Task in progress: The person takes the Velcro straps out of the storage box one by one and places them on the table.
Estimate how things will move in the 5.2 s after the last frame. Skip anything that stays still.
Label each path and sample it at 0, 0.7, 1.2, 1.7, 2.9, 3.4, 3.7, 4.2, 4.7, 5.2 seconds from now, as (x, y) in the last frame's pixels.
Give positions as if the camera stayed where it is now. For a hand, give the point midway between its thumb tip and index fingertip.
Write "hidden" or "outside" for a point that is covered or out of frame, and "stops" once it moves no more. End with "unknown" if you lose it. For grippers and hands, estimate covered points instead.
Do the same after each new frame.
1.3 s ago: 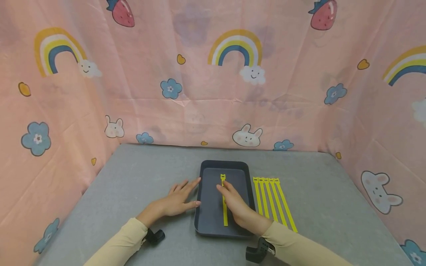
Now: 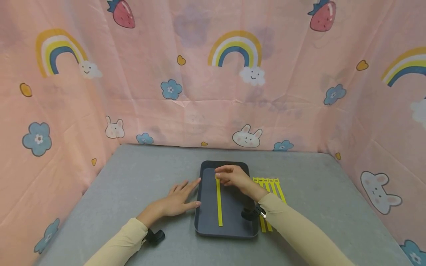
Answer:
yellow Velcro strap: (219, 200) (219, 200) (219, 200) (219, 200) (219, 201) (219, 201) (218, 201) (216, 199) (213, 198) (224, 185)
right hand: (222, 172) (223, 175) (223, 176) (223, 176) (223, 177) (223, 177) (223, 177) (223, 175) (222, 170) (232, 160)

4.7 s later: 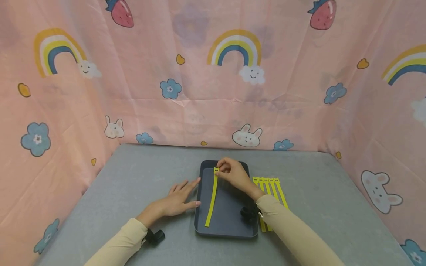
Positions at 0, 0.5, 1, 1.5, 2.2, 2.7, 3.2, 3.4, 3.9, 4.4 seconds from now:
yellow Velcro strap: (213, 197) (223, 184) (236, 180) (247, 174) (292, 178) (309, 187) (305, 204) (301, 210) (295, 207) (292, 204)
right hand: (222, 170) (231, 159) (245, 154) (259, 147) (302, 149) (316, 157) (307, 175) (302, 179) (292, 178) (287, 177)

